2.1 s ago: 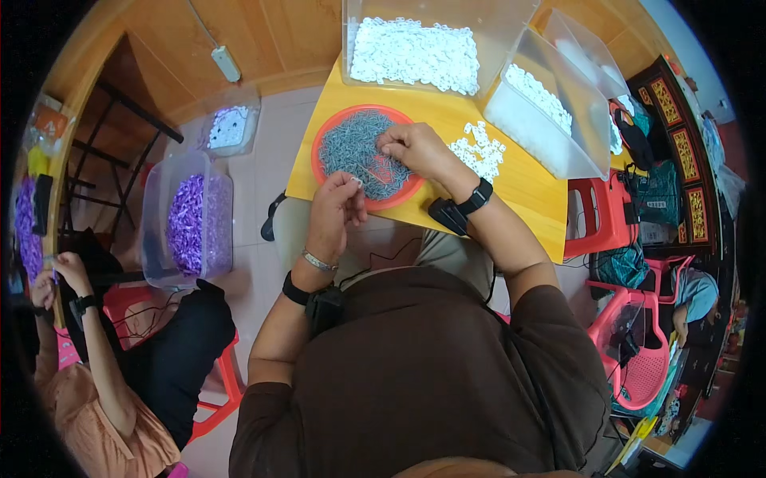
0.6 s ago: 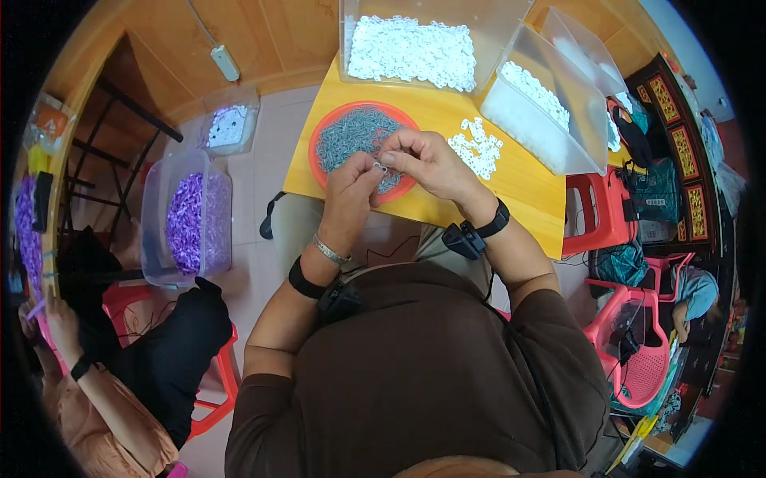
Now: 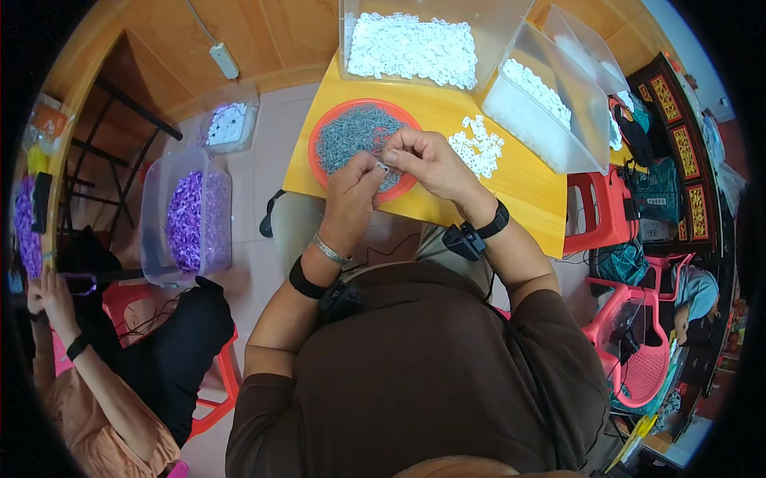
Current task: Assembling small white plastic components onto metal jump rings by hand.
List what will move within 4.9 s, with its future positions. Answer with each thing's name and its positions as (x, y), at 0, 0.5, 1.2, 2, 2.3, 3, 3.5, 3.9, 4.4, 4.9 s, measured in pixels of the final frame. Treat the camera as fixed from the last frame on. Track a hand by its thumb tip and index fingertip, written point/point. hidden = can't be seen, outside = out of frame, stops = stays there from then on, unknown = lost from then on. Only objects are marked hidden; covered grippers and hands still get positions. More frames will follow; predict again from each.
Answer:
small white plastic clip piece: (383, 167) (383, 168) (384, 169) (383, 171) (383, 172) (371, 168) (366, 174) (371, 175) (371, 176) (318, 167)
left hand: (380, 169)/(379, 180) (382, 170)/(380, 182) (380, 171)/(381, 181) (382, 173)/(383, 181) (382, 174)/(382, 182) (369, 169)/(370, 180) (361, 173)/(362, 184) (365, 174)/(366, 185) (366, 177)/(366, 186) (314, 166)/(321, 174)
right hand: (387, 157)/(388, 164) (387, 157)/(389, 164) (388, 157)/(392, 164) (388, 162)/(390, 168) (388, 165)/(390, 170) (414, 136)/(407, 135) (466, 121)/(466, 119) (464, 126)/(464, 125) (461, 131)/(464, 131) (459, 121)/(460, 119)

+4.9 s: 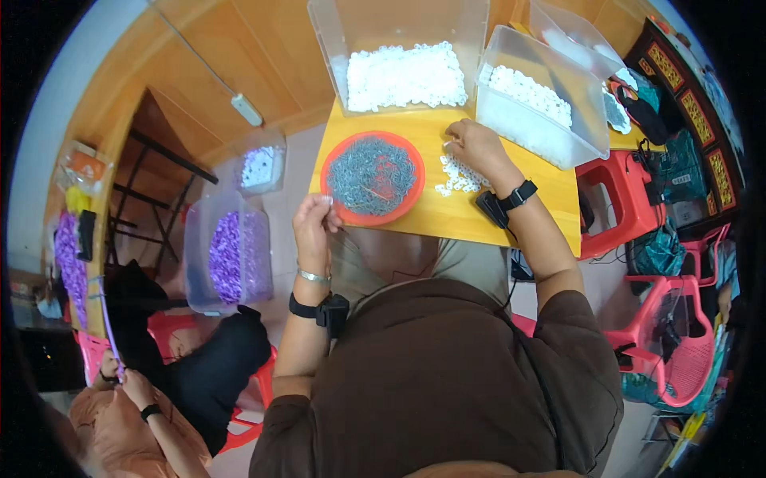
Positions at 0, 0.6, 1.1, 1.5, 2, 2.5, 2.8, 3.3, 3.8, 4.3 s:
small white plastic clip piece: (327, 200) (339, 187) (336, 137) (351, 134) (355, 148) (355, 153) (356, 149) (357, 148) (343, 148) (364, 153)
left hand: (324, 200)/(330, 205) (335, 187)/(338, 191) (332, 137)/(338, 141) (346, 134)/(351, 139) (349, 147)/(354, 153) (351, 153)/(356, 159) (351, 148)/(355, 155) (353, 147)/(356, 156) (339, 148)/(343, 155) (361, 154)/(364, 161)
right hand: (451, 140)/(453, 137) (411, 170)/(412, 167) (394, 153)/(395, 150) (396, 156)/(396, 154) (391, 153)/(386, 147) (387, 153)/(383, 152) (393, 142)/(391, 137) (436, 111)/(438, 107) (417, 106)/(422, 102) (413, 111)/(413, 112)

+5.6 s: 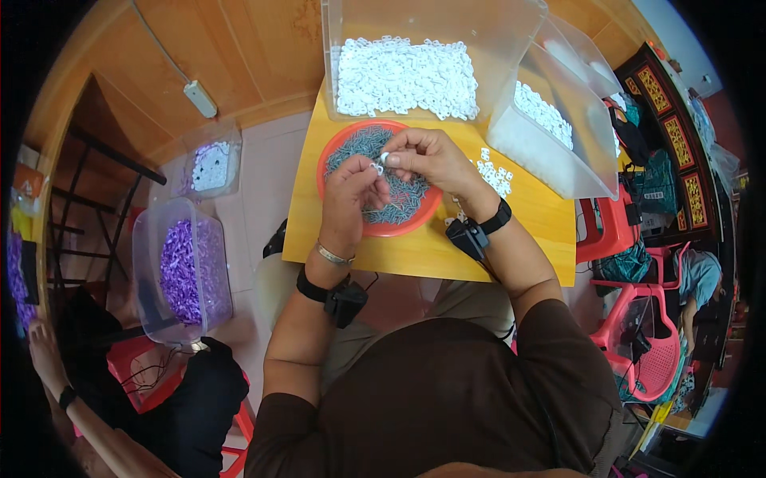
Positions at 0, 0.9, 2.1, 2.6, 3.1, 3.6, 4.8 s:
white oval plastic piece: (385, 158) (384, 163) (379, 175) stops
right hand: (391, 160)/(385, 157) (392, 163)/(384, 159) (378, 184)/(371, 165) (378, 184)/(372, 168) (383, 185)/(379, 171) stops

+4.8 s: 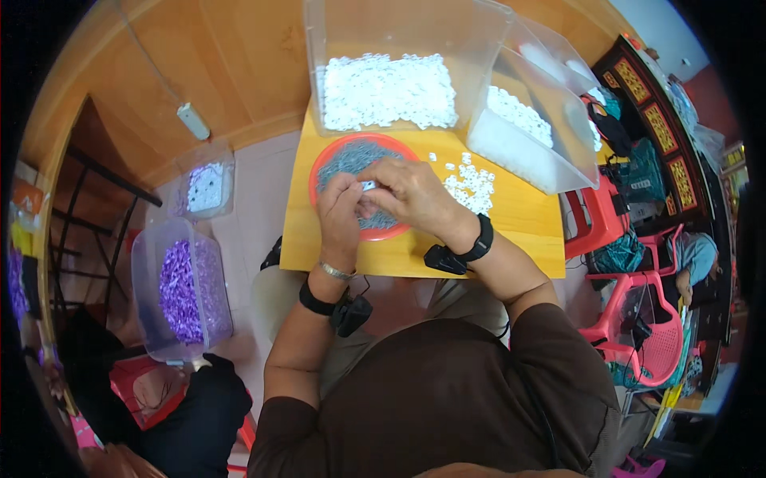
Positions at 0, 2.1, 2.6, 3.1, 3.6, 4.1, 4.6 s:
small white plastic clip piece: hidden (357, 180) (343, 176) (359, 178) (379, 189) (371, 186) (364, 180)
left hand: (357, 182)/(364, 192) (355, 183)/(358, 192) (343, 177)/(345, 185) (357, 180)/(360, 188) (376, 193)/(373, 191) (367, 188)/(371, 194) (359, 181)/(362, 188)
right hand: (370, 196)/(368, 182) (371, 182)/(373, 176) (381, 180)/(375, 174) (376, 167)/(370, 163) (373, 175)/(370, 177) (375, 179)/(372, 176) (377, 168)/(378, 160)

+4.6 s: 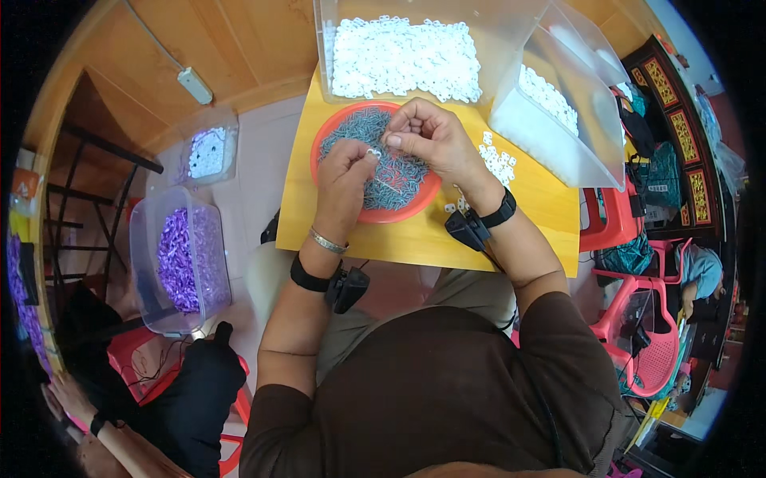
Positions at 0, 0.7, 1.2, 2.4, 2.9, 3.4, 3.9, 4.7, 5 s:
small white plastic clip piece: (375, 153) (378, 155) (377, 156) (377, 157) (378, 163) (358, 149) (343, 146) (351, 151) (348, 152)
handful of white oval plastic pieces: hidden hidden hidden hidden hidden hidden (371, 61) (457, 122) (457, 122)
left hand: (369, 153)/(372, 161) (376, 160)/(371, 170) (373, 162)/(369, 169) (373, 160)/(371, 170) (375, 169)/(370, 176) (354, 153)/(354, 164) (340, 149)/(342, 160) (348, 153)/(349, 164) (347, 154)/(347, 163)
right hand: (390, 141)/(392, 132) (387, 144)/(388, 135) (387, 148)/(388, 139) (391, 142)/(382, 135) (387, 160)/(393, 163) (398, 94)/(397, 89) (388, 79)/(377, 69) (455, 128)/(448, 121) (461, 133)/(456, 125)

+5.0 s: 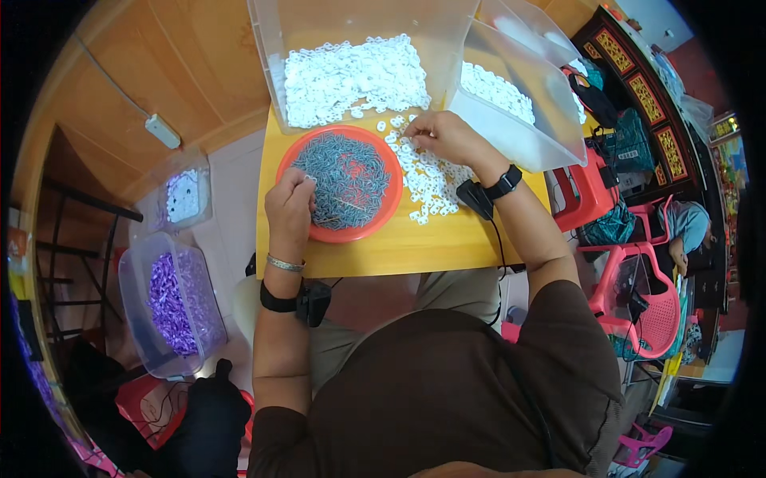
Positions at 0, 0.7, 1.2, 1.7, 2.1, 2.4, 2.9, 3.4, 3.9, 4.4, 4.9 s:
small white plastic clip piece: (310, 179) (328, 178) (327, 175) (331, 179) (324, 177) (334, 180) (339, 185) (342, 185) (336, 183) (342, 184) (342, 188)
white oval plastic piece: hidden (386, 136) (350, 155) (341, 181) (341, 173) (344, 165) (342, 169) (342, 171) (340, 179) (345, 183) (345, 186)
red bowl of metal parts: (339, 183) (325, 194) stops
left hand: (309, 181)/(310, 190) (323, 178)/(326, 189) (323, 176)/(331, 184) (325, 178)/(335, 185) (317, 176)/(328, 184) (331, 183)/(336, 190) (336, 188)/(339, 199) (340, 188)/(340, 200) (336, 185)/(341, 196) stops
right hand: (416, 142)/(410, 135) (390, 139)/(386, 134) (358, 158)/(350, 149) (351, 189)/(338, 175) (349, 175)/(345, 170) (352, 162)/(345, 157) (351, 168)/(345, 161) (352, 169)/(346, 165) (347, 187)/(340, 175) (346, 195)/(333, 174) (343, 196)/(336, 181)

